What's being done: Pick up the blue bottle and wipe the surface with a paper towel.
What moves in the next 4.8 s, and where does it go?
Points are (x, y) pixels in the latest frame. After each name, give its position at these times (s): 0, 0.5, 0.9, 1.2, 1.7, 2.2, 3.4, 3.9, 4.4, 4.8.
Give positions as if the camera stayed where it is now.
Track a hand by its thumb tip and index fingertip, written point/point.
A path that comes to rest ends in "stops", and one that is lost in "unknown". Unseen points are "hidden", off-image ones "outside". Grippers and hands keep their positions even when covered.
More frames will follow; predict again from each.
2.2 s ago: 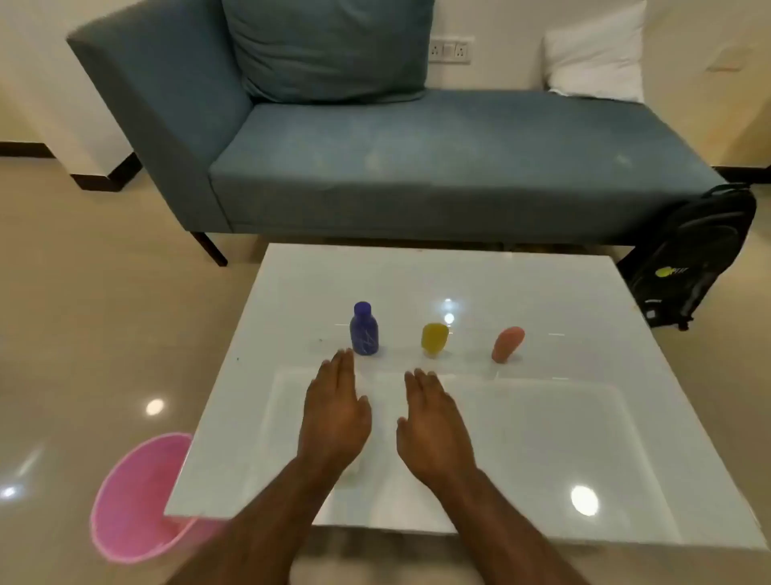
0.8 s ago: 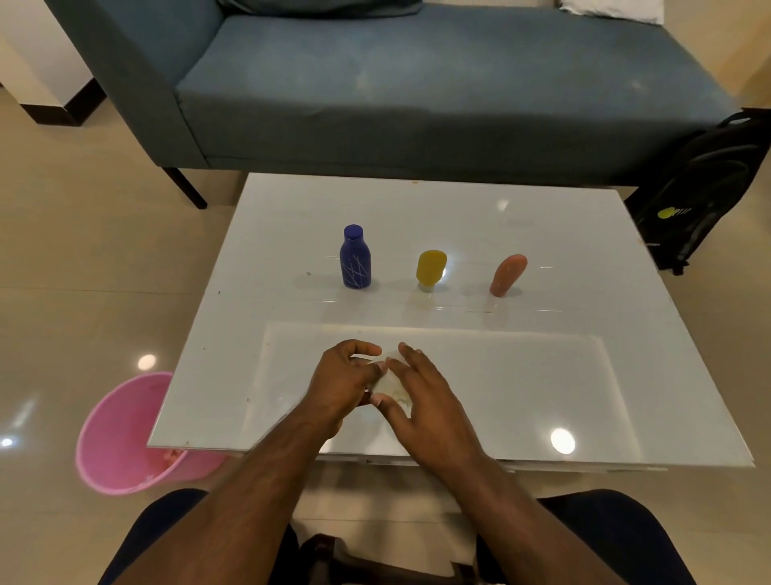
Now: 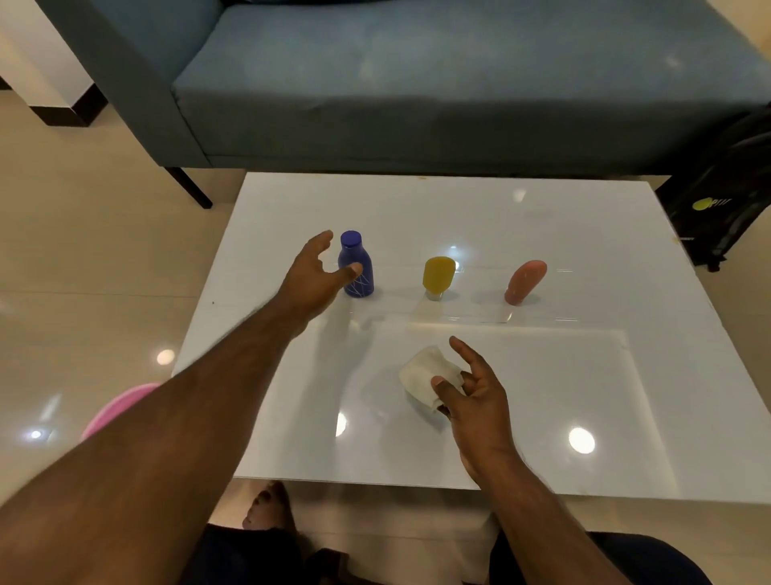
blue bottle: (357, 265) (356, 290) (313, 411) (329, 509) outside (339, 568) outside outside (344, 567) (348, 530)
white paper towel: (426, 375) (424, 380) (421, 427) (452, 573) outside (387, 567) outside outside outside outside
left hand: (356, 261)/(328, 234) (348, 252)/(340, 243) (303, 337)/(322, 335) (300, 444)/(345, 428) (272, 583)/(350, 506) (302, 495)/(374, 477) (334, 533)/(398, 534) (323, 509)/(379, 545) (321, 490)/(379, 521) (319, 485)/(380, 482)
right hand: (433, 378)/(448, 344) (440, 384)/(434, 370) (418, 456)/(432, 409) (469, 574)/(494, 490) outside (419, 552)/(405, 501) outside/(342, 566) outside outside outside

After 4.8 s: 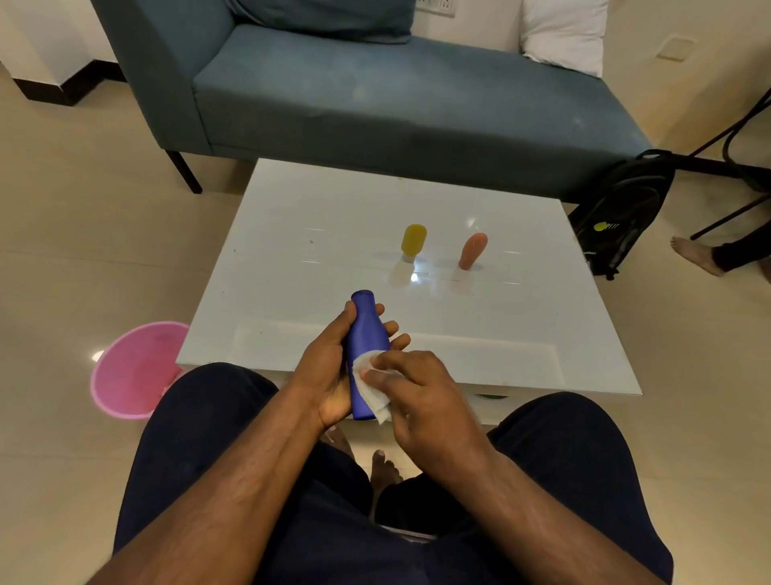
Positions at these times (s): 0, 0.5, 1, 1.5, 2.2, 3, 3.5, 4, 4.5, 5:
white paper towel: (371, 382) (374, 361) (357, 393) (382, 375) (379, 346) (384, 322) (351, 375) (371, 364) (360, 370) (372, 347)
left hand: (356, 307)/(388, 315) (357, 306)/(391, 324) (356, 305)/(385, 329) (349, 305)/(383, 324) (362, 317)/(395, 333) (365, 312)/(399, 334) (355, 310)/(389, 326) (344, 309)/(376, 318) (341, 310)/(375, 316) (354, 312)/(387, 324)
right hand: (387, 399)/(370, 366) (385, 381)/(371, 346) (365, 423)/(351, 386) (394, 394)/(379, 365) (393, 364)/(382, 332) (388, 329)/(380, 318) (364, 407)/(348, 376) (385, 379)/(371, 359) (378, 390)/(358, 370) (381, 357)/(370, 342)

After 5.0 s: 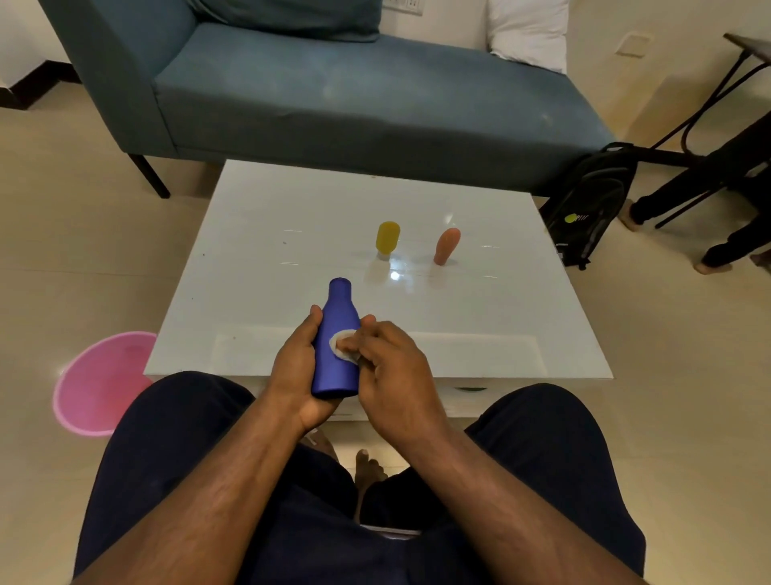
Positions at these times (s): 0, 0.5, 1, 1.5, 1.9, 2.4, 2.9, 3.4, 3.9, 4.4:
blue bottle: (335, 339) (341, 347) (343, 348) (345, 349) (344, 342) (345, 357) (345, 358) (335, 336) (330, 331) (324, 328)
white paper towel: (343, 345) (347, 338) (344, 328) (335, 332) (335, 346) (359, 307) (363, 308) (322, 354) (323, 362) (325, 363)
left hand: (324, 311)/(359, 322) (332, 314)/(368, 326) (329, 312)/(368, 326) (299, 306)/(365, 321) (296, 306)/(361, 318) (316, 303)/(369, 334) (315, 307)/(365, 330) (326, 307)/(361, 333) (313, 308)/(345, 325) (300, 308)/(338, 317)
right hand: (353, 355)/(340, 340) (349, 364)/(339, 341) (347, 345)/(339, 329) (350, 348)/(337, 324) (343, 356)/(336, 337) (362, 327)/(356, 304) (361, 328)/(353, 310) (331, 377)/(314, 356) (341, 373)/(328, 354) (340, 379)/(324, 358)

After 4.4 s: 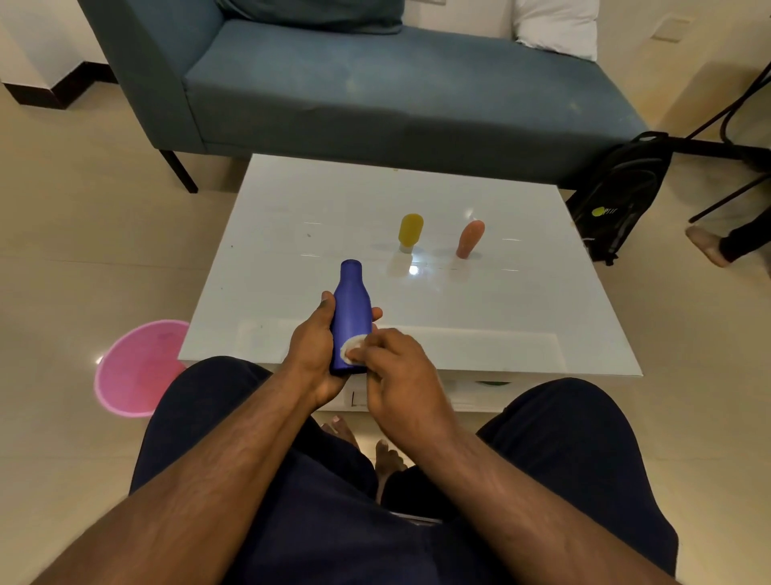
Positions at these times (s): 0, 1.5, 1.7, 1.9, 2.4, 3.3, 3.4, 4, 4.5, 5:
blue bottle: (351, 317) (358, 327) (363, 326) (357, 327) (350, 322) (364, 323) (367, 320) (365, 325) (375, 328) (372, 338)
white paper towel: (353, 350) (369, 314) (381, 289) (370, 298) (343, 328) (379, 285) (378, 285) (373, 299) (390, 298) (377, 310)
left hand: (328, 297)/(364, 306) (355, 297)/(368, 300) (360, 297)/(374, 307) (355, 296)/(373, 316) (348, 293)/(384, 311) (380, 316)/(381, 307) (380, 321)/(379, 304) (385, 330)/(371, 294) (396, 349)/(376, 301) (398, 356)/(374, 309)
right hand: (368, 366)/(352, 345) (373, 315)/(368, 309) (384, 290)/(378, 286) (373, 307)/(365, 300) (348, 340)/(335, 325) (388, 295)/(376, 278) (384, 299)/(372, 282) (378, 311)/(371, 298) (391, 309)/(385, 300) (378, 328)/(375, 314)

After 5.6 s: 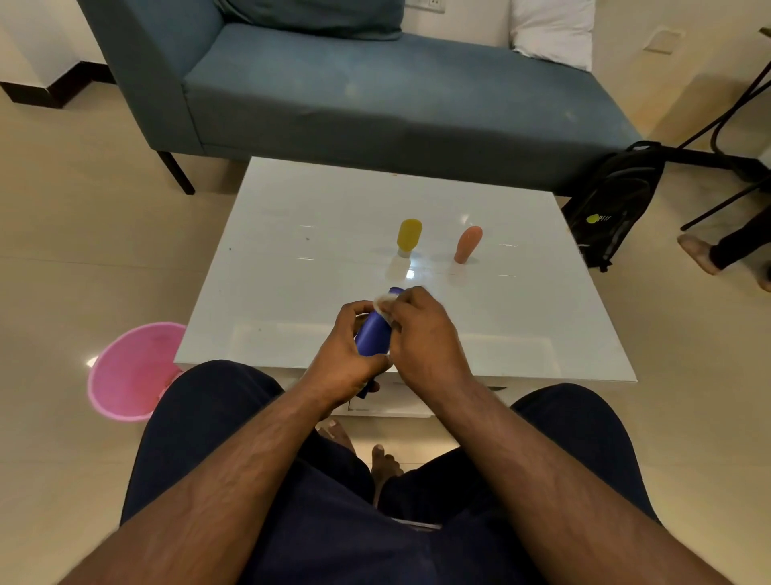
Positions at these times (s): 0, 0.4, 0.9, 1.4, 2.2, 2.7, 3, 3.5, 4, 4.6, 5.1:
blue bottle: (373, 337) (372, 336) (369, 339) (361, 326) (354, 320) (345, 319) (344, 321) (334, 329) (334, 329) (336, 327) (346, 327)
white paper towel: (384, 305) (384, 302) (382, 309) (354, 334) (351, 338) (345, 359) (347, 360) (351, 351) (342, 354) (344, 349) (361, 346)
left hand: (396, 361)/(376, 308) (394, 360)/(374, 306) (371, 321)/(374, 309) (339, 300)/(374, 309) (338, 301)/(366, 314) (327, 300)/(356, 308) (328, 302)/(356, 310) (330, 306)/(354, 320) (325, 311)/(350, 320) (325, 308)/(352, 317) (330, 309)/(356, 312)
right hand: (386, 322)/(380, 303) (386, 321)/(378, 297) (379, 320)/(371, 305) (362, 353)/(351, 333) (358, 353)/(348, 338) (361, 369)/(346, 352) (358, 375)/(343, 358) (362, 370)/(345, 355) (356, 367)/(343, 357) (363, 362)/(343, 348) (382, 353)/(366, 343)

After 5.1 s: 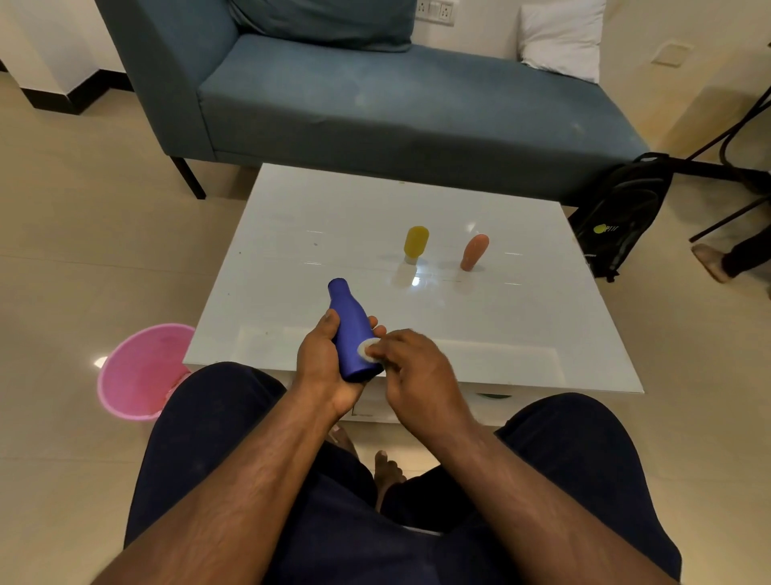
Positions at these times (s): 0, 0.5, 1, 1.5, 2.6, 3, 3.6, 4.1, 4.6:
blue bottle: (353, 332) (353, 328) (357, 335) (363, 335) (373, 340) stops
white paper towel: (367, 350) (363, 344) (361, 330) (369, 305) (386, 291) (384, 286) (389, 293) (378, 306) (379, 306)
left hand: (337, 313)/(363, 317) (339, 310)/(365, 314) (350, 308)/(369, 314) (365, 308)/(388, 315) (361, 310)/(389, 322) (357, 305)/(376, 311) (362, 305)/(380, 315) (363, 311)/(391, 320) (356, 311)/(380, 321)
right hand: (388, 357)/(373, 347) (379, 357)/(363, 346) (375, 343)/(358, 330) (375, 317)/(362, 303) (386, 301)/(379, 292) (375, 296)/(376, 303) (395, 300)/(386, 287) (382, 313)/(377, 301) (379, 318)/(375, 308)

